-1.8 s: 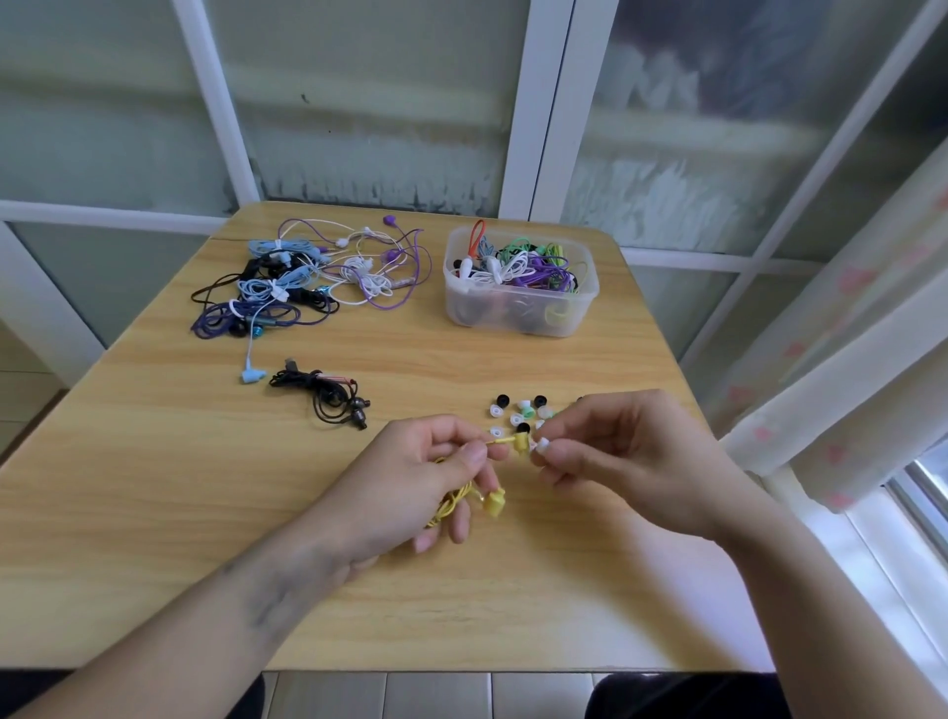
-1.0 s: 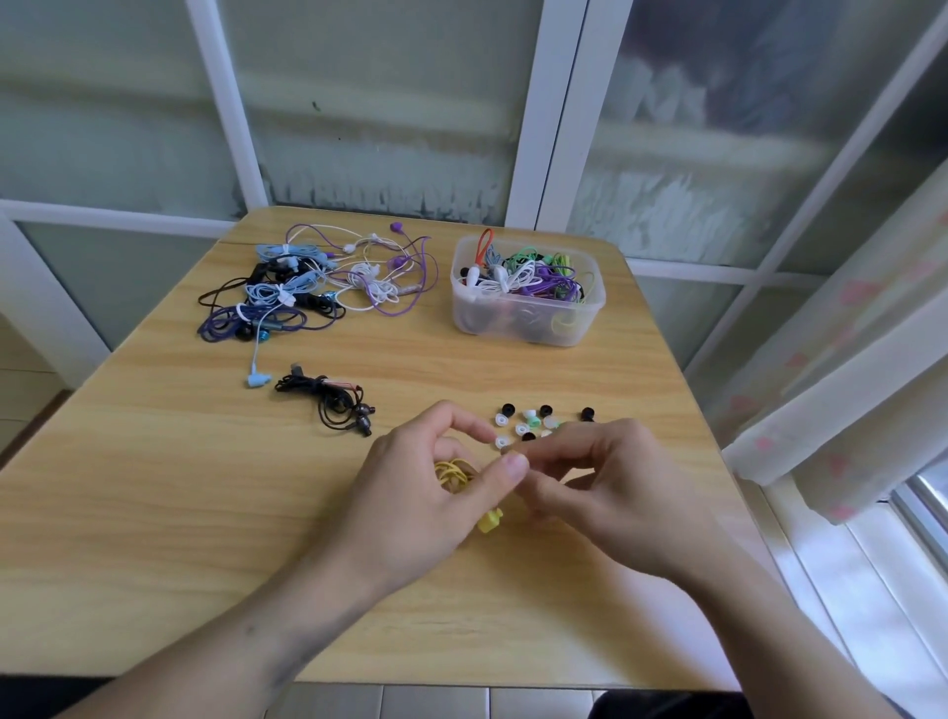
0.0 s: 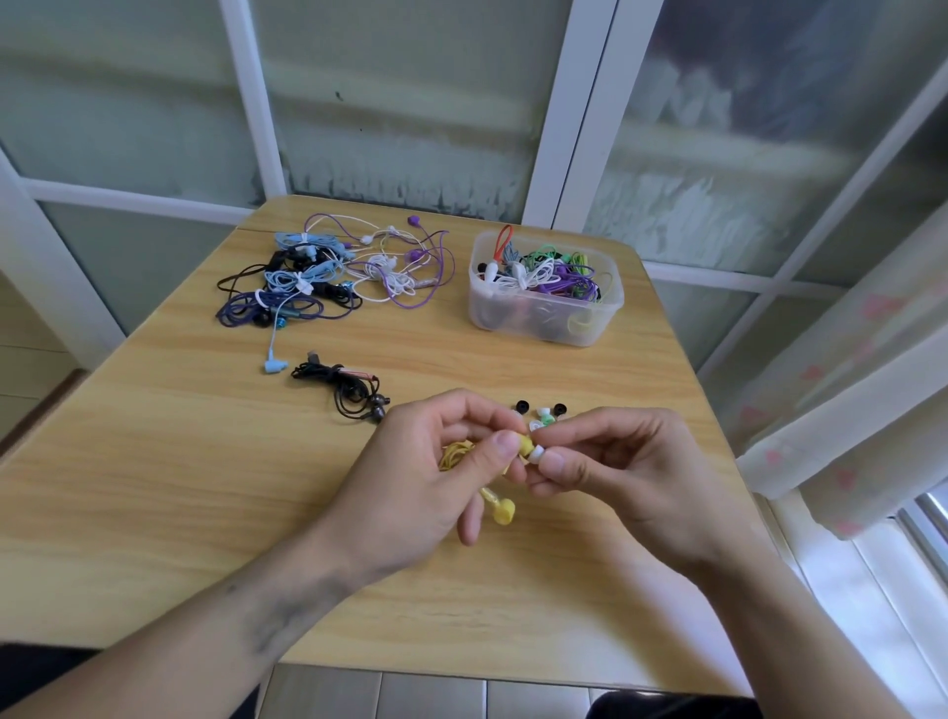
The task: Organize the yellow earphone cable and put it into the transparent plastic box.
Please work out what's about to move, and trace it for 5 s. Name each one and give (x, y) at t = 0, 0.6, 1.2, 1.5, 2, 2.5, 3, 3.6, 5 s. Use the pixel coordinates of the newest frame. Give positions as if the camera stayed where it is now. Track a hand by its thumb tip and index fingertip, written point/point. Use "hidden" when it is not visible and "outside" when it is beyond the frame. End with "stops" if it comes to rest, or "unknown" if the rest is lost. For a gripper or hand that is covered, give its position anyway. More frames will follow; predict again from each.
yellow earphones: (462, 460) (478, 487) (481, 493) (479, 482) (479, 489) (475, 512) (475, 510) (495, 458) (463, 448)
white ear tip: (536, 454) (535, 457) (522, 442) (516, 435) (520, 448) (520, 476) (509, 472) (514, 443) (510, 437)
left hand: (509, 436)/(516, 432) (515, 451)/(526, 445) (512, 450)/(510, 450) (491, 427)/(500, 423) (490, 433)/(505, 435) (494, 466)/(504, 471) (494, 466)/(500, 466) (485, 435)/(501, 439) (488, 425)/(496, 432)
right hand: (547, 462)/(532, 444) (542, 458)/(522, 446) (528, 465)/(533, 462) (524, 445)/(518, 429) (527, 455)/(517, 446) (524, 482)/(521, 477) (517, 469)/(517, 470) (515, 466)/(506, 454) (504, 452)/(506, 430)

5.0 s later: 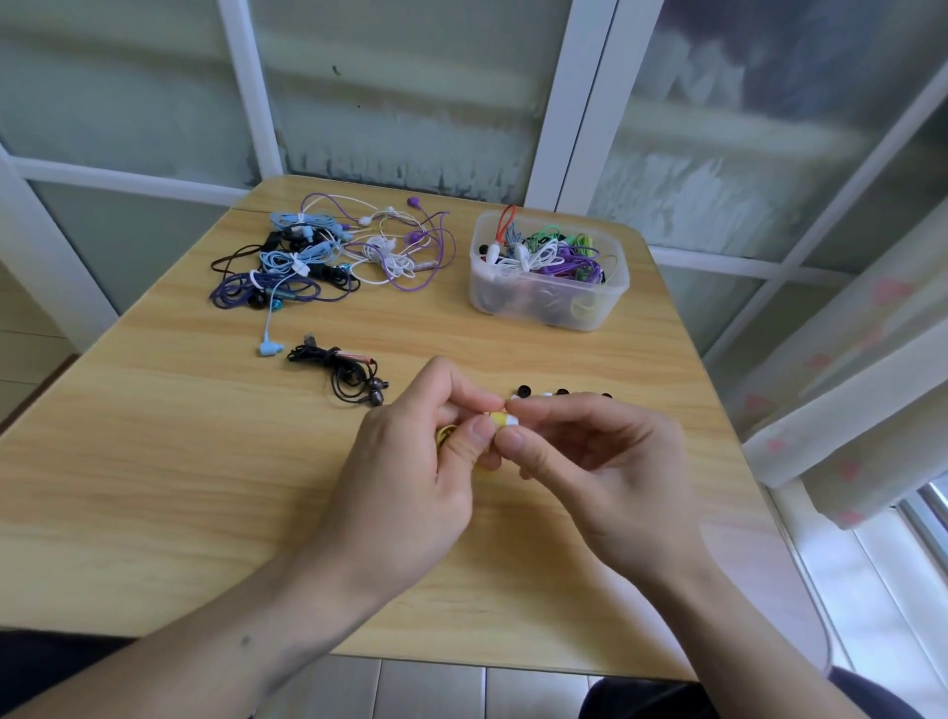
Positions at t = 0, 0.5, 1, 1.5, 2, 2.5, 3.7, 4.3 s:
yellow earphones: (462, 431) (465, 465) (468, 469) (447, 459) (450, 445) (463, 466) (458, 436) (457, 444)
white ear tip: (511, 421) (497, 416) (510, 429) (465, 402) (461, 383) (445, 384) (429, 353) (404, 368)
left hand: (489, 409)/(497, 415) (474, 410)/(486, 411) (487, 424)/(509, 417) (465, 412)/(475, 397) (473, 397)/(484, 384) (514, 425)/(519, 417) (509, 430)/(509, 398) (511, 437)/(513, 397)
right hand: (505, 436)/(507, 413) (505, 440)/(514, 401) (527, 415)/(515, 391) (541, 386)/(537, 389) (520, 438)/(516, 406) (516, 439)/(517, 419) (543, 423)/(524, 407) (536, 423)/(499, 411)

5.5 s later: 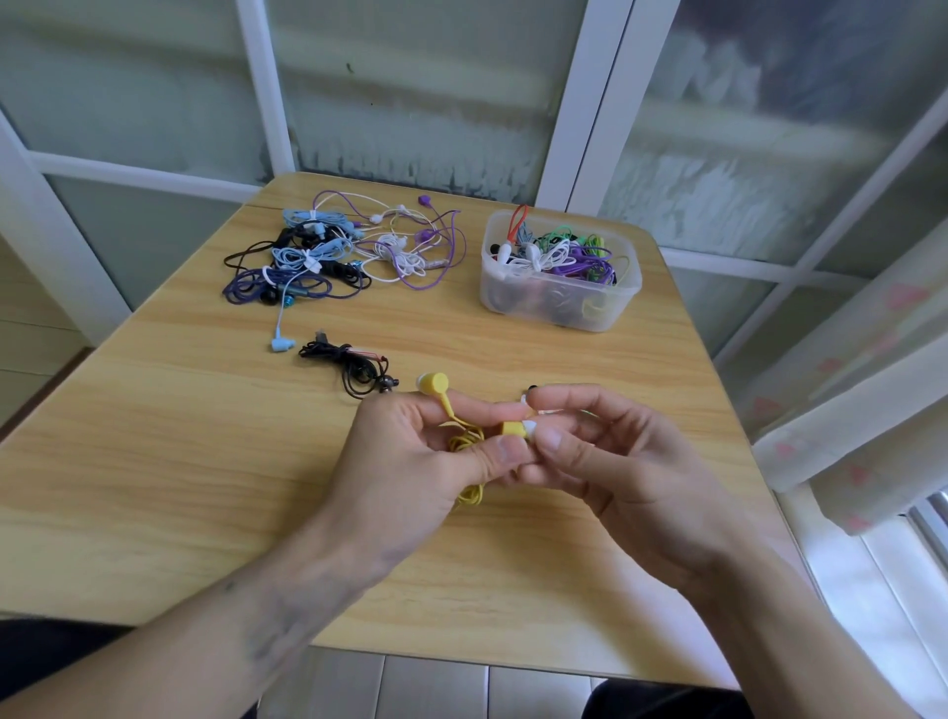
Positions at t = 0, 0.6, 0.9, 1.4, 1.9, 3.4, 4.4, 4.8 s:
yellow earphones: (468, 448) (477, 493) (477, 492) (470, 445) (470, 432) (472, 508) (485, 497) (479, 500)
white ear tip: (422, 379) (443, 399) (450, 395) (438, 409) (440, 437) (435, 434) (424, 426) (428, 427)
white ear tip: (529, 427) (539, 464) (534, 461) (537, 453) hidden (529, 464) (528, 427) (526, 429)
left hand: (531, 455)/(532, 416) (543, 480)/(534, 452) (537, 478)/(529, 453) (526, 476)/(533, 451) (525, 436)/(533, 411) (522, 464)/(528, 458) (513, 431)/(515, 428) (513, 430)/(514, 426)
right hand: (546, 441)/(525, 413) (548, 478)/(537, 454) (539, 469)/(528, 459) (540, 482)/(514, 438) (533, 422)/(522, 414) (534, 472)/(531, 452) (533, 436)/(525, 427) (540, 434)/(530, 415)

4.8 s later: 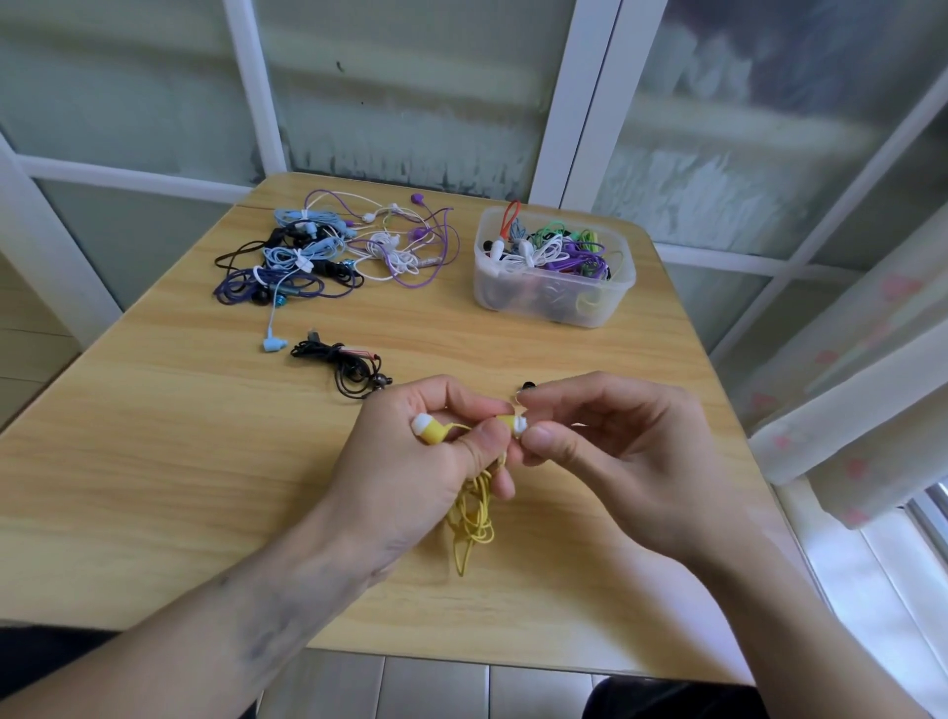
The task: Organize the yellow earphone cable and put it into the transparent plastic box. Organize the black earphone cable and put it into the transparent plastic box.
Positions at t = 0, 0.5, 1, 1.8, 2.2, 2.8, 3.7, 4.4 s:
yellow earphones: (472, 497) (478, 487) (486, 490) (548, 291) (608, 199) (532, 238) (551, 231) (551, 231)
black earphones: (341, 363) (341, 363) (341, 363) (341, 363) (341, 363) (341, 363) (391, 347) (456, 405)
white ear tip: (520, 424) (517, 414) (519, 412) (553, 221) hidden hidden hidden hidden
left hand: (506, 426)/(508, 422) (510, 419)/(506, 410) (510, 424)/(518, 420) (545, 236)/(568, 228) (581, 148)/(583, 192) (402, 317)/(394, 315) (413, 303)/(427, 313) (496, 379)/(497, 387)
right hand: (534, 429)/(524, 410) (520, 421)/(525, 414) (538, 424)/(529, 387) (557, 328)/(567, 283) (608, 185)/(588, 192) (541, 215)/(532, 244) (463, 290)/(458, 248) (507, 411)/(492, 401)

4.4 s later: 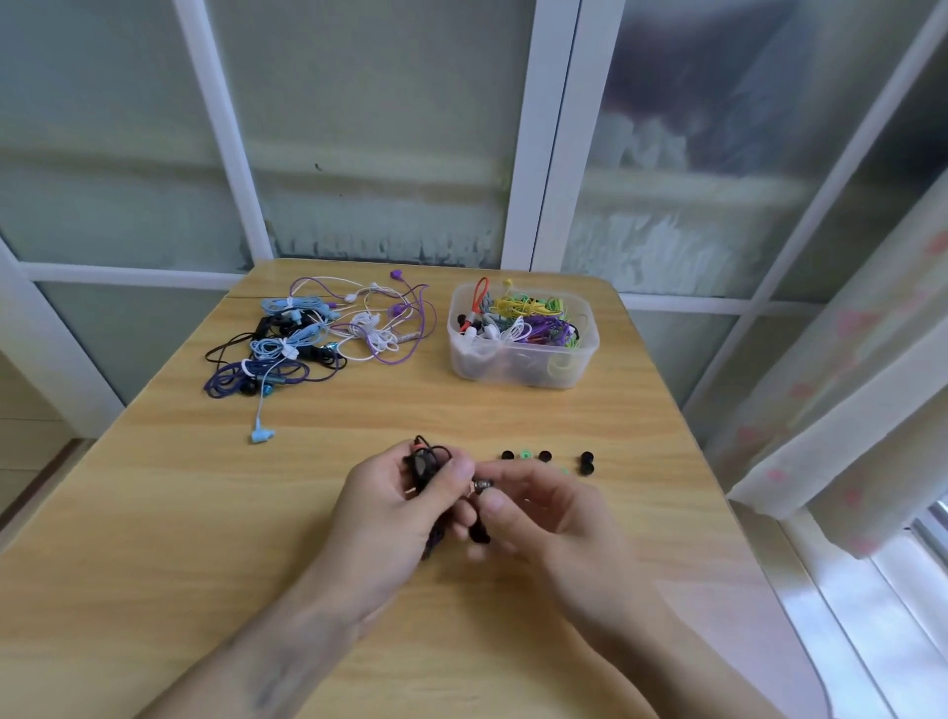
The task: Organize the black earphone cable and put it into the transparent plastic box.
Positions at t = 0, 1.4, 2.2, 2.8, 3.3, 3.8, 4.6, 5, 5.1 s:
black earphones: (431, 492) (430, 553) (428, 536) (438, 534) (445, 534) (432, 557) stops
white ear tip: (501, 492) (501, 492) (501, 492) (476, 501) (479, 504) hidden hidden hidden hidden
black ear tip: (508, 455) (508, 455) (508, 455) (508, 455) (508, 455) (508, 455) (492, 466) (482, 478) (482, 478)
left hand: (468, 461)/(471, 467) (461, 479)/(478, 510) (440, 470)/(461, 494) (445, 464)/(463, 493) (459, 468)/(474, 497) (461, 478)/(468, 493) (457, 467)/(473, 487) stops
right hand: (480, 493)/(466, 482) (484, 519)/(469, 508) (529, 473)/(521, 474) (485, 502)/(482, 500) (489, 504)/(490, 504) (520, 504)/(511, 498) (498, 484)/(497, 449) (489, 501)/(488, 475) (483, 500)/(482, 475)

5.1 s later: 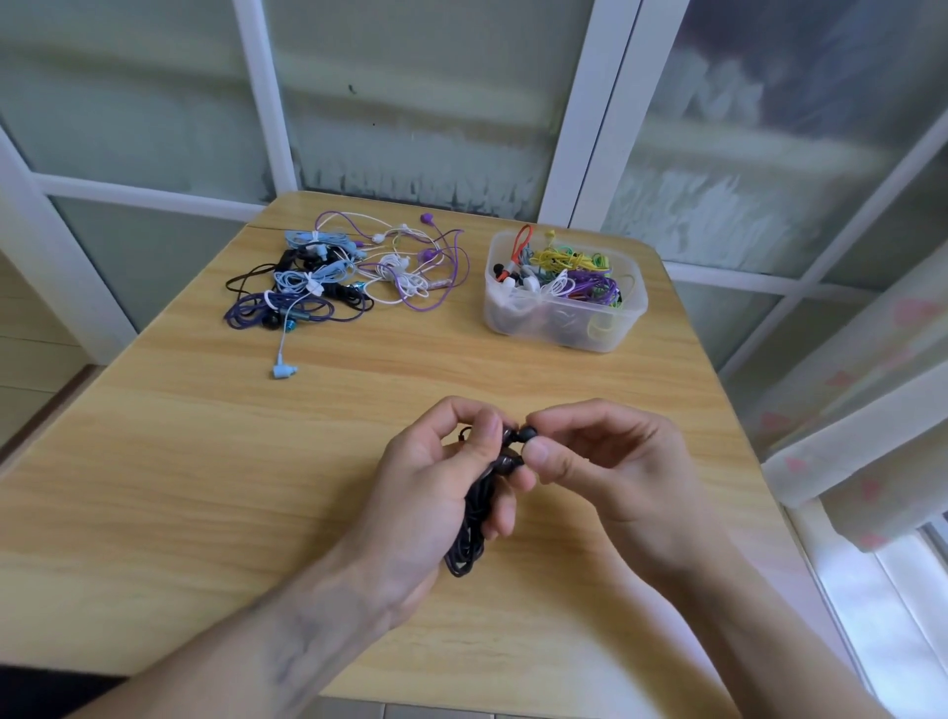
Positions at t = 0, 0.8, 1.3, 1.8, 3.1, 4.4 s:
black earphones: (476, 506) (477, 527) (480, 555) (486, 479) (478, 523) (489, 529)
black ear tip: (527, 433) (528, 462) (530, 495) (530, 470) (532, 462) (522, 452)
left hand: (503, 416)/(518, 439) (509, 438)/(521, 465) (520, 468)/(530, 508) (515, 438)/(515, 462) (515, 440)/(506, 471) (516, 433)/(523, 460)
right hand: (529, 456)/(526, 430) (540, 472)/(534, 461) (537, 499)/(529, 481) (534, 478)/(528, 459) (546, 468)/(540, 458) (529, 455)/(521, 440)

